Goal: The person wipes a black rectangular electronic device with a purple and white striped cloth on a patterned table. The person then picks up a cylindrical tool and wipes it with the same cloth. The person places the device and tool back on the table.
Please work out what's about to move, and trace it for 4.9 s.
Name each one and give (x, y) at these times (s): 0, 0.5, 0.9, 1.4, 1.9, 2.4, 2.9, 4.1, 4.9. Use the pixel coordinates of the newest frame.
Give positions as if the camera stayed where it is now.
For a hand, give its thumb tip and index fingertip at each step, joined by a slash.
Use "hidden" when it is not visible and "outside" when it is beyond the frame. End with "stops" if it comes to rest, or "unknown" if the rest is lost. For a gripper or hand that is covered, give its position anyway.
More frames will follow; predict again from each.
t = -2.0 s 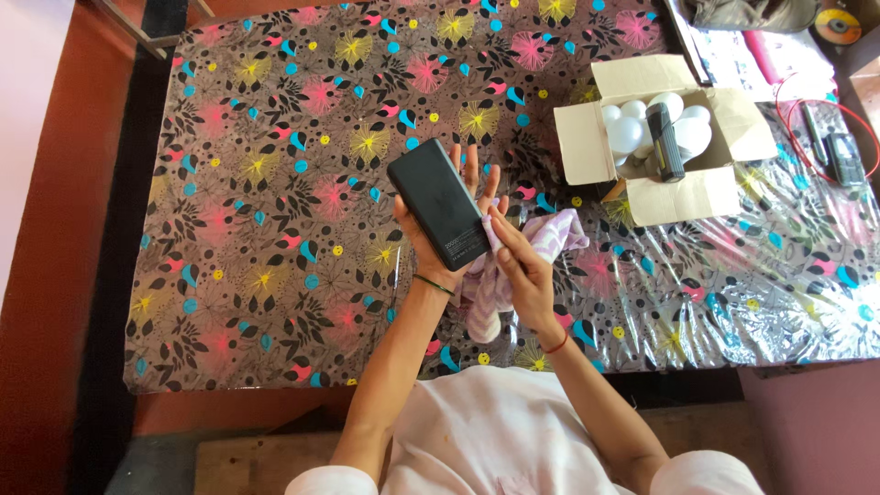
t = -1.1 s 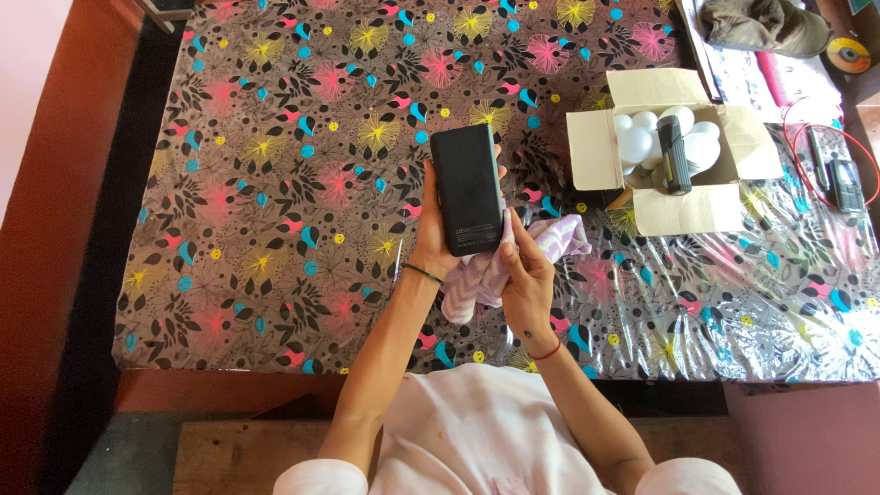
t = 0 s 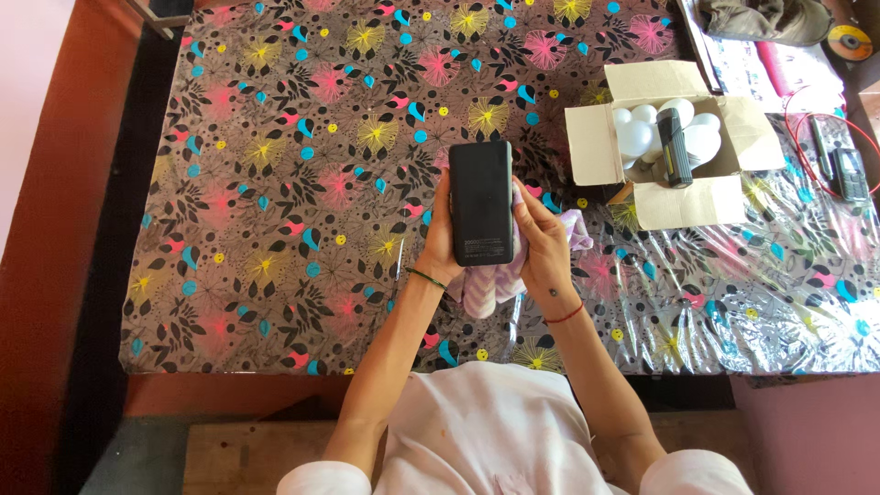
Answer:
black rectangular power bank: (483, 202) (486, 211) (478, 205) (487, 202) (482, 202) (480, 203) (479, 203) (466, 197) (480, 234)
small pale purple striped cloth: (484, 285) (488, 285) (491, 289) (501, 286) (486, 286) (486, 287) (482, 289) (484, 239) (506, 264)
left hand: (442, 171)/(492, 165) (449, 180)/(494, 182) (438, 179)/(487, 177) (448, 177)/(498, 174) (442, 174)/(494, 170) (441, 176)/(491, 173) (438, 176)/(490, 174) (445, 197)/(482, 188) (458, 216)/(484, 205)
right hand: (520, 205)/(512, 179) (524, 182)/(513, 160) (500, 213)/(509, 202) (522, 221)/(518, 212) (522, 219)/(514, 211) (521, 219)/(515, 212) (519, 219)/(512, 215) (479, 264)/(479, 227) (503, 190)/(507, 174)

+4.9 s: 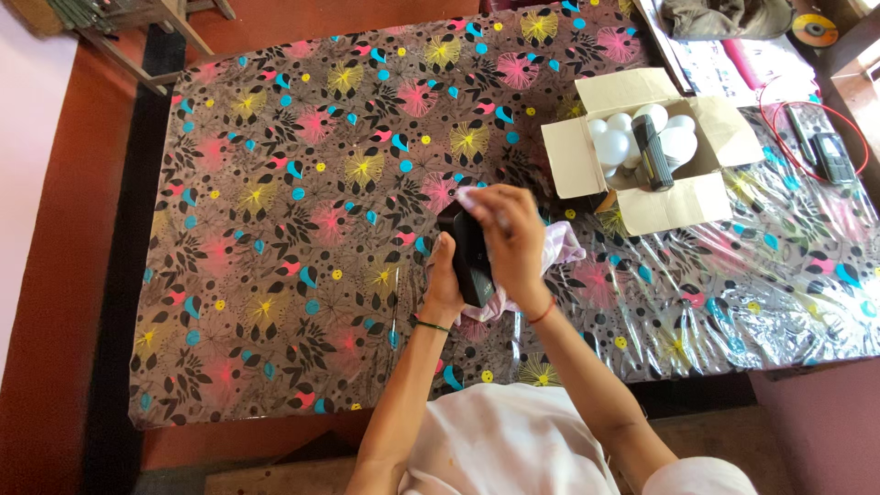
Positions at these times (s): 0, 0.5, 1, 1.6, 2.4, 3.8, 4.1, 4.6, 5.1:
black rectangular power bank: (467, 253) (460, 240) (467, 253) (436, 229) (452, 247) (457, 220) (476, 227) (499, 172) (506, 167)
small pale purple striped cloth: (488, 282) (475, 272) (485, 244) (464, 254) (473, 293) (458, 250) stops
left hand: (443, 237)/(469, 224) (428, 231)/(467, 217) (443, 238)/(471, 219) (400, 225)/(437, 211) (412, 236)/(453, 210) (474, 243)/(443, 201) (487, 252)/(472, 196) (490, 265)/(470, 235) (488, 277)/(478, 249)
right hand: (480, 209)/(481, 194) (472, 278)/(464, 261) (487, 221)/(484, 204) (454, 275)/(447, 258) (477, 239)/(476, 224) (473, 258)/(471, 214) (476, 258)/(475, 208) (474, 188)/(504, 168) (477, 173)/(514, 170)

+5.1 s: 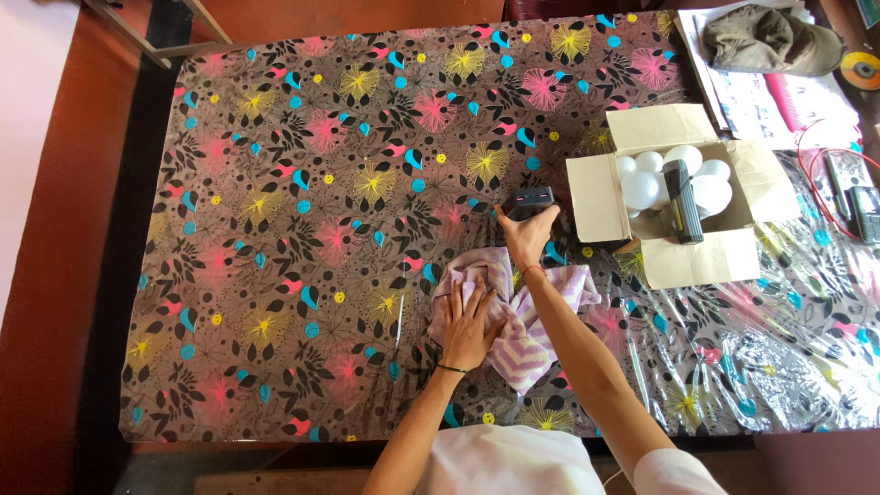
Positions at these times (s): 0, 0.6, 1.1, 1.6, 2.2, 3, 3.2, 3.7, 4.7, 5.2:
small pale purple striped cloth: (469, 286) (469, 286) (469, 286) (469, 286) (469, 286) (469, 286) (470, 285) (475, 291) (477, 306) (477, 306)
right hand: (496, 208)/(536, 207) (495, 210)/(532, 210) (495, 209)/(533, 208) (496, 207)/(533, 206) (495, 207)/(535, 206) (501, 244)/(531, 227) (480, 273)/(482, 264) (482, 289)/(478, 276) (531, 262)/(532, 248) (665, 206)/(701, 192)

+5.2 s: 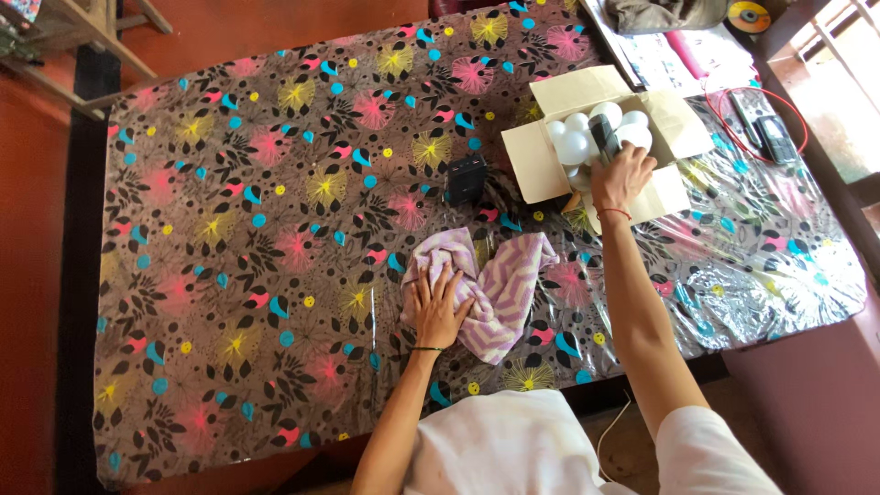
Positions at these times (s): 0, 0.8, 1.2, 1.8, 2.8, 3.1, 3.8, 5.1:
black cylindrical flashlight: (606, 142) (437, 205) (373, 228) (367, 235) (388, 231) (402, 234) (418, 238) (424, 242)
small pale purple striped cloth: (440, 268) (440, 268) (440, 268) (440, 268) (436, 285) (444, 280) (451, 288) (455, 295)
purple and white chevron striped cloth: (505, 294) (505, 294) (505, 294) (510, 279) (590, 293) stops
left hand: (472, 300)/(458, 271) (426, 227)/(426, 217) (369, 225)/(356, 213) (357, 231)/(346, 227) (376, 228)/(378, 218) (400, 229)/(403, 216) (435, 247)/(419, 219) (434, 253)/(427, 228)
right hand: (596, 163)/(623, 146) (436, 225)/(447, 204) (450, 219)/(453, 202) (526, 243)/(520, 242) (453, 277)/(452, 270) (474, 213)/(473, 212) (450, 218)/(451, 209) (464, 236)/(486, 225)

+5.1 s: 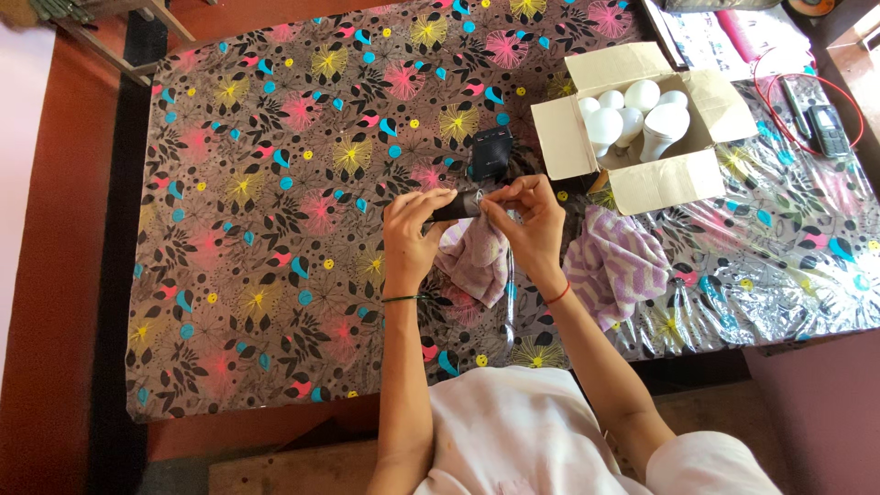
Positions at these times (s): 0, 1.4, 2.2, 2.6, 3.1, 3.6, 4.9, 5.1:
black cylindrical flashlight: (448, 208) (451, 206) (454, 212) (458, 211) (457, 213) (444, 234) (422, 218) (415, 217)
left hand: (457, 219)/(452, 193) (470, 215)/(450, 186) (465, 223)/(449, 192) (470, 223)/(453, 195) (477, 226)/(462, 200) (433, 202)/(447, 208) (386, 203)/(418, 190) (367, 213)/(406, 198)
right hand: (488, 205)/(511, 194) (475, 194)/(492, 188) (481, 206)/(474, 188) (508, 183)/(514, 167) (470, 223)/(469, 213) (496, 199)/(495, 188) (457, 256)/(453, 246) (469, 239)/(471, 231)

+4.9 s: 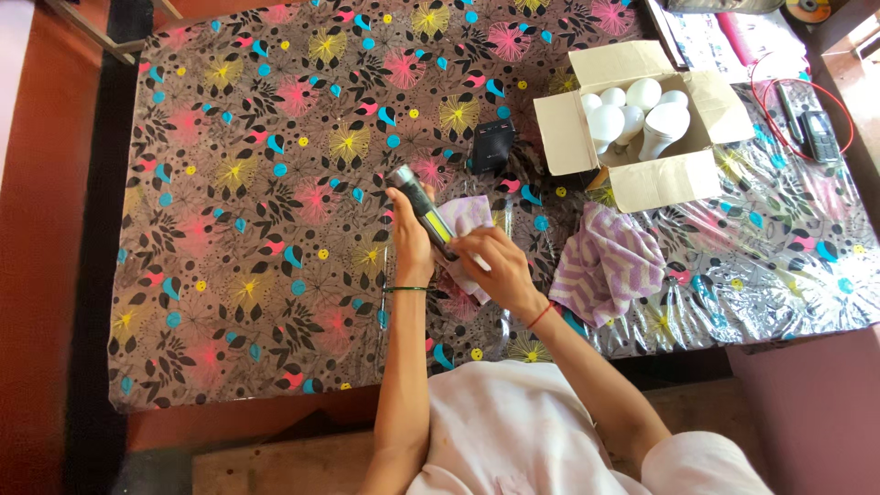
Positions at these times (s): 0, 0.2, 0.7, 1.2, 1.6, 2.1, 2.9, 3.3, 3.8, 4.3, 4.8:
black cylindrical flashlight: (424, 212) (416, 210) (422, 220) (424, 220) (434, 237) (433, 214) (450, 205) (453, 212) stops
small pale purple striped cloth: (467, 245) (468, 246) (471, 251) (471, 254) (474, 250) (473, 247) (474, 250) (474, 259) stops
left hand: (387, 195)/(419, 183) (367, 205)/(406, 191) (377, 215)/(417, 210) (383, 218)/(422, 208) (407, 219)/(430, 218) (440, 216)/(440, 214) (464, 215)/(454, 196) (454, 212)/(458, 196) (451, 218)/(457, 197) (455, 211)/(458, 194) (457, 218)/(459, 197)
right hand: (460, 251)/(456, 241) (473, 234)/(475, 227) (464, 227)/(471, 217) (471, 218)/(476, 209) (464, 251)/(465, 241) (460, 258)/(462, 251) (482, 231)/(482, 229) (463, 208)/(463, 197) (463, 203)/(463, 196) (462, 214)/(460, 204) (462, 205)/(459, 196)

